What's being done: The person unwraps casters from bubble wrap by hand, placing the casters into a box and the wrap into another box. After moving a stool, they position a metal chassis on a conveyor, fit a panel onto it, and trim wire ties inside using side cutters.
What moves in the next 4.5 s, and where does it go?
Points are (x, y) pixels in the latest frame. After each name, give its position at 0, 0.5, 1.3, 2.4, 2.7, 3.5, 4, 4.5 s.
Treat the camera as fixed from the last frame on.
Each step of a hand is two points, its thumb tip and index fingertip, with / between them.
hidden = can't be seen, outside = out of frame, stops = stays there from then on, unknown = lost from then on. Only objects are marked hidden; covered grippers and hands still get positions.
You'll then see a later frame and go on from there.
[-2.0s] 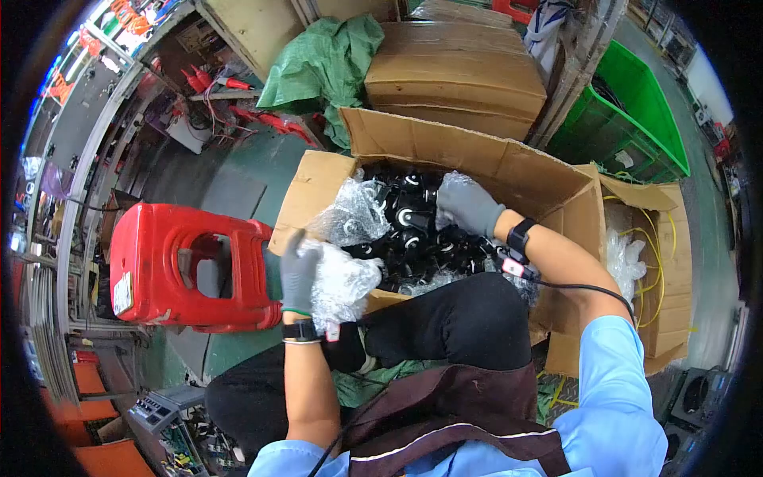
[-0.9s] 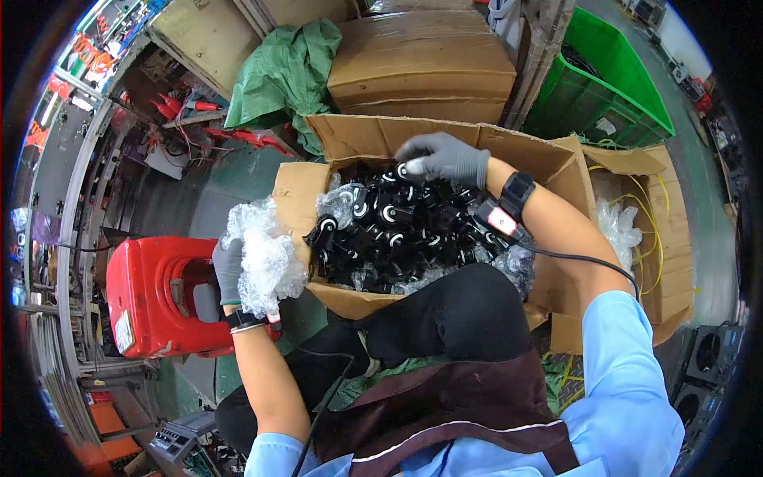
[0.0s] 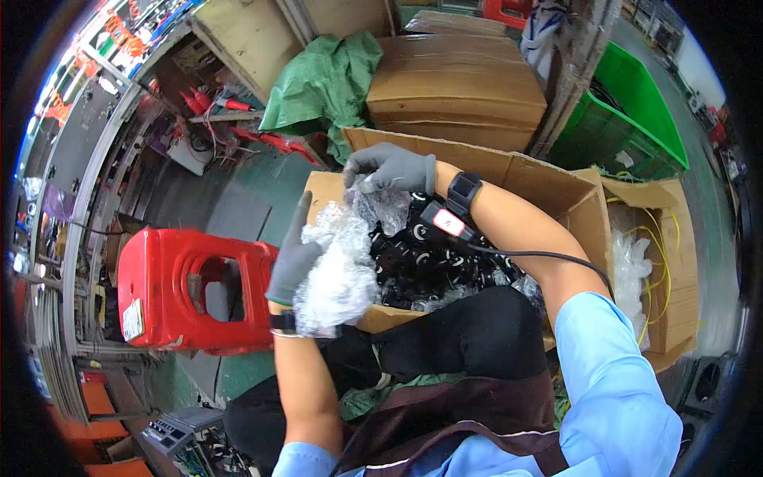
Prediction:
bundle of clear bubble wrap: (336, 272) (369, 250) (355, 249) (349, 254) (354, 253) (512, 229) (630, 262) (638, 249)
clear bubble wrap piece: (381, 205) (388, 196) hidden (370, 201) (370, 195) hidden hidden hidden
left hand: (331, 239)/(313, 198) (354, 215)/(351, 200) (359, 176)/(357, 177) (341, 240)/(345, 232) (342, 248)/(344, 238) (491, 143)/(533, 171) (413, 206)/(432, 213) (500, 263)/(518, 250)
right hand: (365, 192)/(350, 184) (386, 181)/(372, 164) (374, 246)/(356, 159) (387, 207)/(386, 201) (381, 178)/(379, 173) (540, 186)/(547, 155) (620, 273)/(625, 253) (651, 258)/(655, 228)

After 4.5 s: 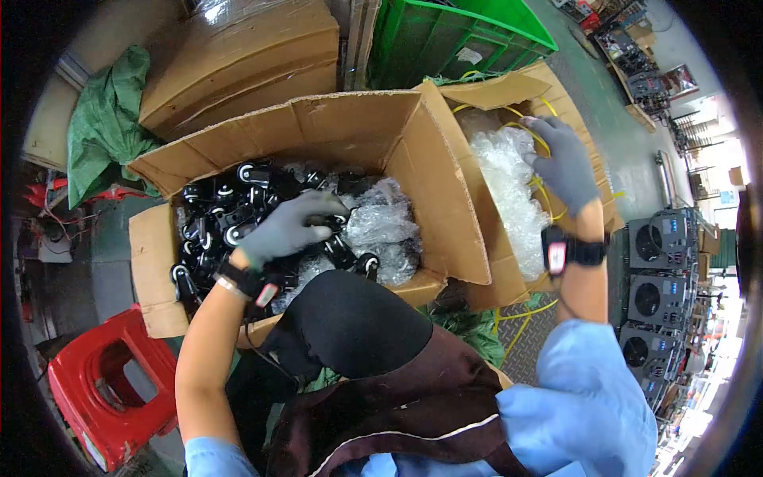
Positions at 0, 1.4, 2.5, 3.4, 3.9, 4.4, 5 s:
bundle of clear bubble wrap: hidden (268, 234) (155, 254) (178, 237) (195, 266) (246, 247) (301, 229)
clear bubble wrap piece: hidden hidden hidden (308, 262) (297, 245) (311, 234) hidden
left hand: (325, 235)/(342, 211) (264, 203)/(260, 185) (132, 255)/(135, 255) (167, 233)/(168, 223) (178, 251)/(178, 237) (305, 249)/(288, 209) (312, 231)/(299, 205)
right hand: (531, 158)/(525, 121) (338, 199)/(338, 189) (171, 171)/(169, 174) (320, 227)/(321, 222) (324, 240)/(328, 235) (290, 199)/(284, 206) (382, 254)/(384, 244)

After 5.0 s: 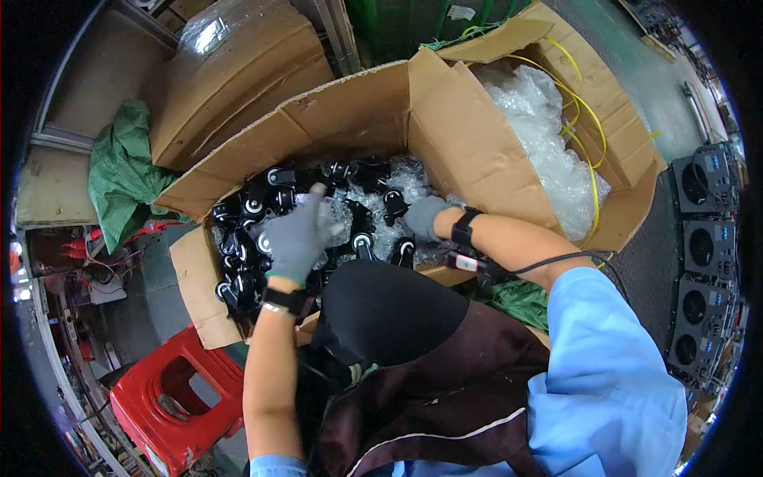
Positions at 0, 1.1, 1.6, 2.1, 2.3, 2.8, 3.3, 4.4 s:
bundle of clear bubble wrap: (324, 224) (309, 230) (239, 234) (228, 273) (229, 290) (232, 303) (242, 301) (291, 311)
crumpled bubble wrap pieces: hidden hidden hidden (426, 244) (370, 222) (247, 235) (228, 241) (243, 234)
left hand: (335, 225)/(318, 202) (295, 197)/(279, 183) (218, 220)/(215, 220) (209, 273)/(207, 271) (209, 282)/(209, 275) (206, 291)/(202, 279) (224, 292)/(203, 273) (269, 301)/(257, 302)
right hand: (417, 233)/(418, 222) (326, 141)/(298, 148) (429, 240)/(426, 234) (418, 231)/(425, 220) (368, 215)/(366, 213) (224, 220)/(225, 217) (190, 198)/(191, 212) (202, 193)/(206, 207)

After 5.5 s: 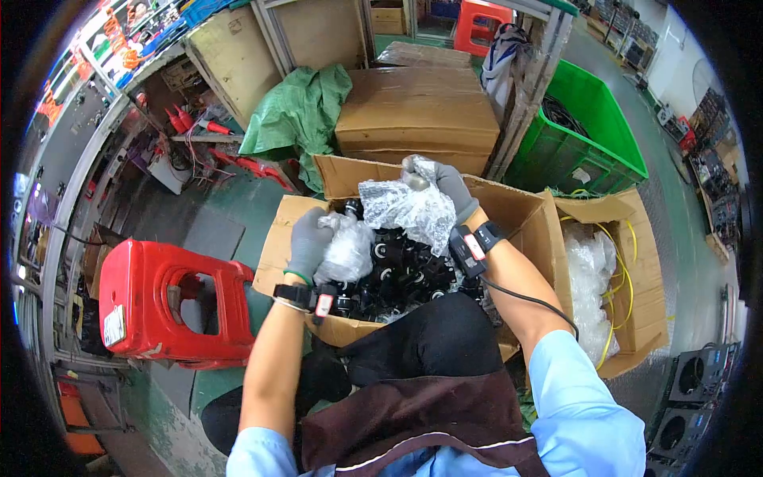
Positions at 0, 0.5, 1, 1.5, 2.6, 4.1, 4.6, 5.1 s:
bundle of clear bubble wrap: (346, 248) (371, 246) (360, 231) (332, 263) (384, 251) (341, 283) (379, 246) (452, 199)
crumpled bubble wrap pieces: (409, 207) (410, 213) (491, 257) hidden (447, 250) (476, 296) (473, 228) (474, 183)
left hand: (333, 220)/(329, 215) (363, 209)/(359, 198) (340, 203)/(339, 196) (326, 235)/(320, 208) (386, 213)/(384, 205) (346, 247)/(336, 229) (383, 207)/(380, 201) (454, 193)/(435, 157)
right hand: (416, 162)/(410, 169) (414, 169)/(403, 170) (474, 244)/(468, 231) (473, 315)/(477, 314) (439, 204)/(425, 204) (478, 282)/(475, 278) (492, 197)/(474, 192) (473, 197)/(482, 177)

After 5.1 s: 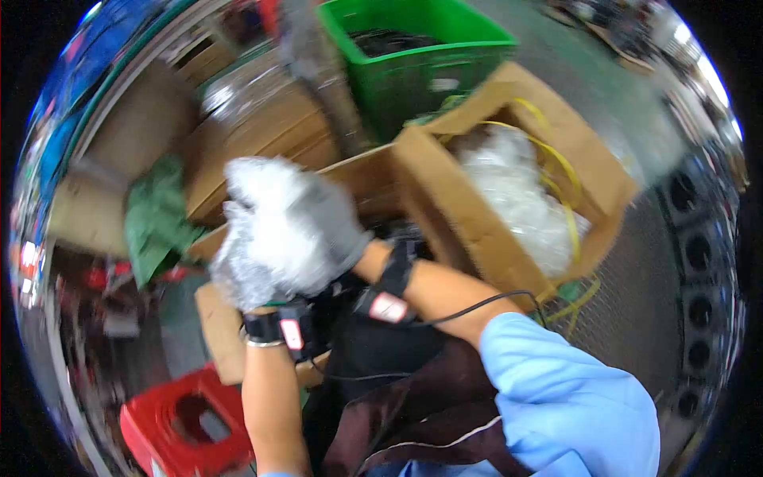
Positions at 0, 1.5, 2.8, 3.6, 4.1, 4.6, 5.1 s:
bundle of clear bubble wrap: (265, 238) (499, 169) stops
bundle of clear bubble wrap: hidden (381, 272) (392, 245) (339, 238) (352, 262) (364, 284) (341, 257)
left hand: (265, 229)/(233, 208) (319, 308)/(327, 300) (324, 288)/(327, 279) (322, 234)/(324, 230) (378, 275)/(387, 262) (366, 257)/(357, 231) (324, 233)/(332, 226)
right hand: (284, 219)/(286, 190) (371, 280)/(378, 271) (394, 234)/(391, 235) (404, 281)/(409, 270) (401, 257)/(406, 264) (395, 221)/(408, 230) (379, 224)/(373, 230)

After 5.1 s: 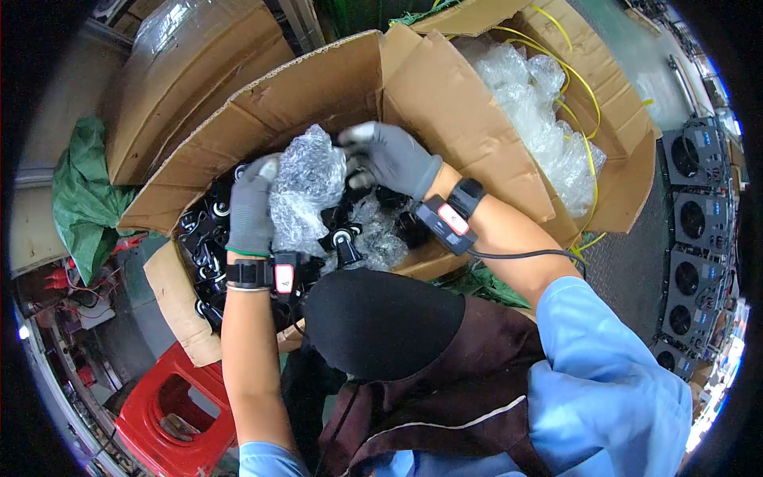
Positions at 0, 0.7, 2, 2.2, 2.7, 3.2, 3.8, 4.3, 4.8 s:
bundle of clear bubble wrap: (304, 197) (230, 207) (322, 237) (317, 221) (289, 199) (298, 215) (299, 211) (240, 222) (283, 235)
clear bubble wrap piece: hidden hidden (347, 152) (333, 154) (294, 159) hidden hidden hidden hidden
clear bubble wrap piece: hidden hidden (382, 247) (382, 247) (382, 247) (382, 247) (382, 247) (380, 237) (332, 156)
left hand: (277, 166)/(288, 155) (202, 192)/(196, 166) (331, 181)/(315, 164) (309, 169)/(305, 170) (267, 180)/(266, 178) (272, 173)/(267, 164) (264, 179)/(267, 173) (204, 204)/(213, 195) (250, 191)/(255, 193)
right hand: (355, 147)/(347, 156) (345, 209)/(358, 207) (393, 130)/(381, 136) (368, 143)/(358, 142) (373, 173)/(363, 173) (366, 147)/(347, 152) (377, 210)/(378, 203) (371, 222)/(369, 229) (376, 125)/(326, 125)

